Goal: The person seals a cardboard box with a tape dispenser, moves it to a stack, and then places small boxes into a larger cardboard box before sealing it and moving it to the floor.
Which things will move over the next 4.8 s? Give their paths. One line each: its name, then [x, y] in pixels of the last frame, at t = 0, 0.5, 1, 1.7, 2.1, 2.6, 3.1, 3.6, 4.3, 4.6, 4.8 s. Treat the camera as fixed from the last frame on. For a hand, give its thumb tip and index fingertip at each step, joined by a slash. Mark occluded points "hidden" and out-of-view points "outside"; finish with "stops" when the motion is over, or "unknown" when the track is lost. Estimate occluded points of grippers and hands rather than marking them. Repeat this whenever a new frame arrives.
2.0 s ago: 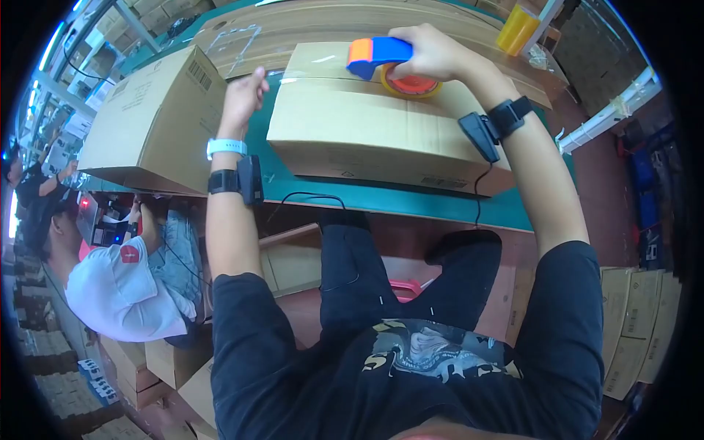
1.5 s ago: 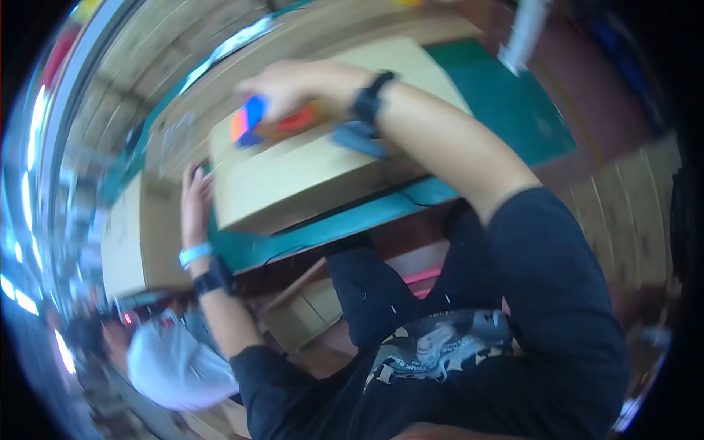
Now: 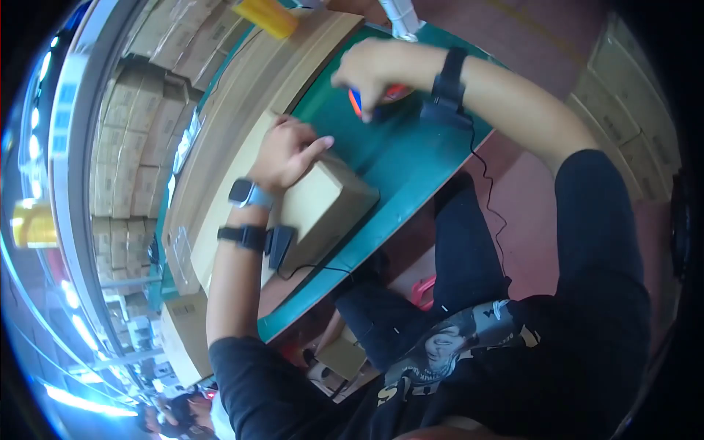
long brown cardboard box: [292, 214] [269, 226] [269, 226] [269, 226] [280, 219] [290, 219] [358, 221] [377, 224] [380, 230] [383, 244] [381, 243]
blue and orange tape dispenser with yellow tape: [380, 99] [286, 87] [389, 161] [442, 260] [312, 58] [293, 103] [464, 205] [381, 51] [552, 211] [547, 196] [540, 250]
left hand: [329, 144]/[314, 150] [340, 218]/[289, 170] [339, 202]/[293, 160] [348, 199]/[368, 170] [361, 226]/[369, 199] [235, 302]/[251, 290] [358, 147]/[305, 126] [399, 173]/[339, 123] [400, 170]/[368, 114] [484, 197]/[517, 153] [478, 190]/[510, 156]
right hand: [377, 103]/[367, 88] [269, 86]/[278, 88] [384, 155]/[377, 129] [435, 254]/[435, 239] [324, 51]/[317, 55] [302, 95]/[288, 101] [503, 224]/[453, 166] [359, 42]/[362, 49] [558, 220]/[541, 178] [541, 189]/[535, 163] [527, 241]/[524, 229]

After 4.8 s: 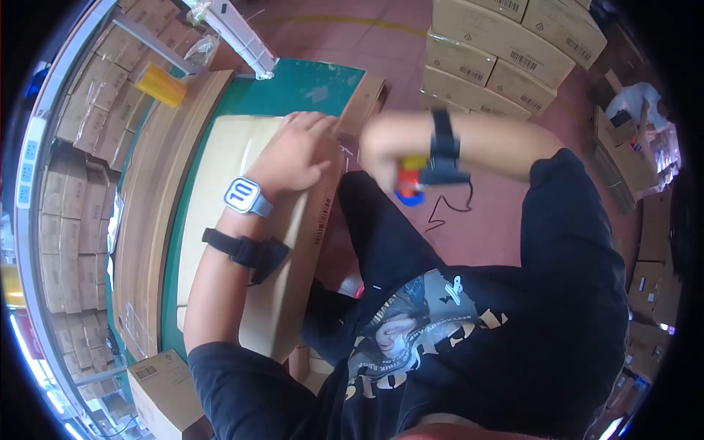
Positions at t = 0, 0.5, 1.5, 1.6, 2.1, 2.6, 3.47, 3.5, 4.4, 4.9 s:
long brown cardboard box: [259, 229] [224, 242] [226, 254] [229, 254] [220, 252] [221, 243] [224, 242] [225, 243] [230, 240] [304, 128]
blue and orange tape dispenser with yellow tape: [410, 181] [343, 106] [198, 125] [200, 125] [291, 102] [312, 118] [313, 121] [313, 122] [273, 155] [449, 71]
left hand: [324, 158]/[336, 120] [296, 199]/[298, 158] [203, 347]/[175, 334] [201, 346]/[173, 335] [191, 342]/[167, 327] [173, 314]/[173, 298] [169, 313]/[171, 294] [169, 314]/[171, 295] [208, 366]/[196, 352] [175, 269]/[181, 243]
right hand: [391, 180]/[387, 173] [357, 98]/[335, 106] [195, 114]/[190, 126] [191, 115]/[186, 128] [292, 83]/[262, 92] [324, 110]/[296, 101] [327, 114]/[301, 104] [327, 114]/[300, 105] [282, 149]/[259, 114] [462, 88]/[451, 53]

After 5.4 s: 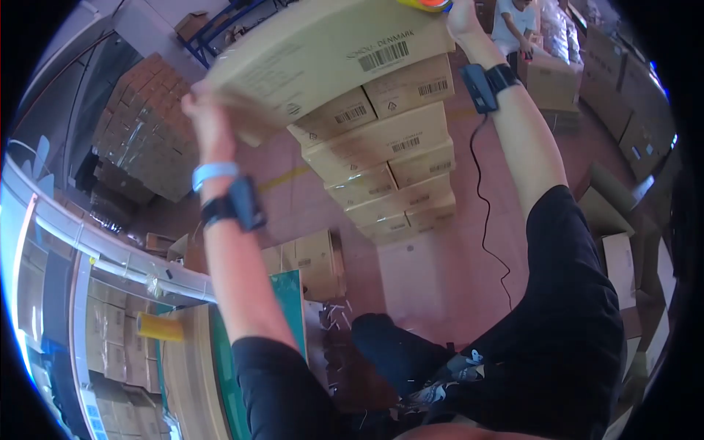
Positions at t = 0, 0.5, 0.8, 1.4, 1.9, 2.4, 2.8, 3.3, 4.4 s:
long brown cardboard box: [324, 60] [334, 54] [339, 49] stops
blue and orange tape dispenser with yellow tape: [427, 4] [398, 28] [409, 29] [309, 109] [281, 181] [243, 349] [244, 358] [242, 353] [248, 404]
left hand: [212, 87]/[205, 92] [321, 107]/[294, 82] [339, 166]/[329, 153] outside outside outside outside outside outside
right hand: outside [406, 19]/outside [399, 36]/[399, 19] [311, 105]/[313, 78] [283, 186]/[277, 180] [245, 348]/[245, 349] [244, 354]/[248, 354] [242, 350]/[246, 349] [254, 399]/[247, 390]

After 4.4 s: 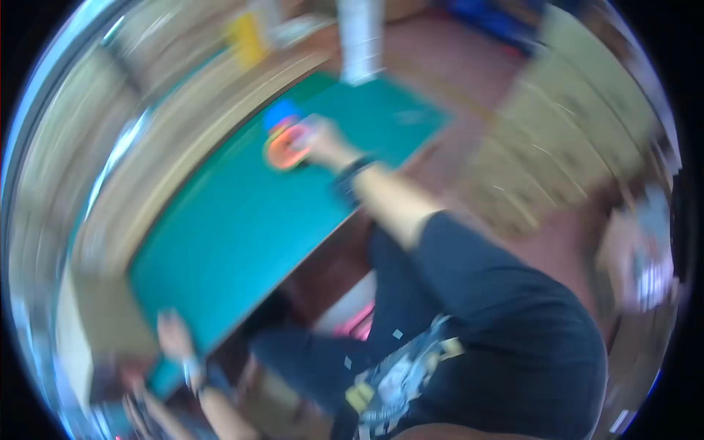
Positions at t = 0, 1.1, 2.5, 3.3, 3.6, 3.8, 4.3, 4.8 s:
blue and orange tape dispenser with yellow tape: [286, 137] [338, 106] [325, 117] [324, 116] [329, 111] [332, 115] [330, 119] [317, 114]
left hand: [177, 309]/[169, 307] [189, 295]/[186, 299] [188, 297]/[184, 300] [187, 297]/[184, 300] [186, 295]/[183, 299] [186, 292]/[182, 296] [164, 256]/[157, 259] [169, 242]/[160, 246]
right hand: [301, 140]/[305, 127] [342, 107]/[340, 105] [331, 116]/[330, 111] [333, 116]/[330, 112] [333, 115]/[329, 108] [335, 115]/[331, 109] [326, 116]/[323, 113] [347, 91]/[346, 91]

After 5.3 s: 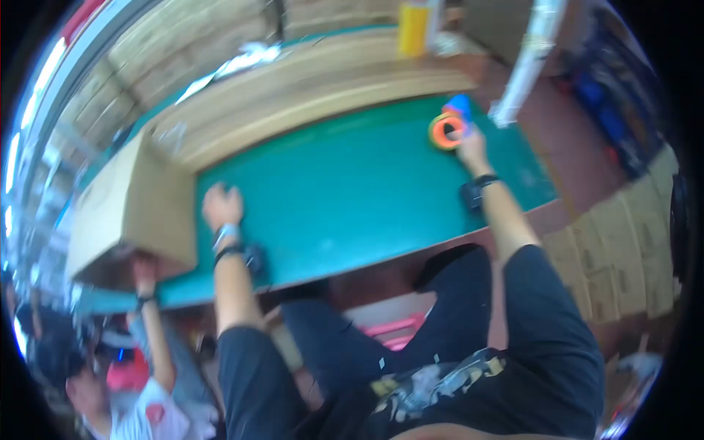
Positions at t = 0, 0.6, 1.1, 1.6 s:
blue and orange tape dispenser with yellow tape: [450, 125] [467, 124] stops
right hand: [450, 131]/[456, 130] [467, 128]/[469, 125] stops

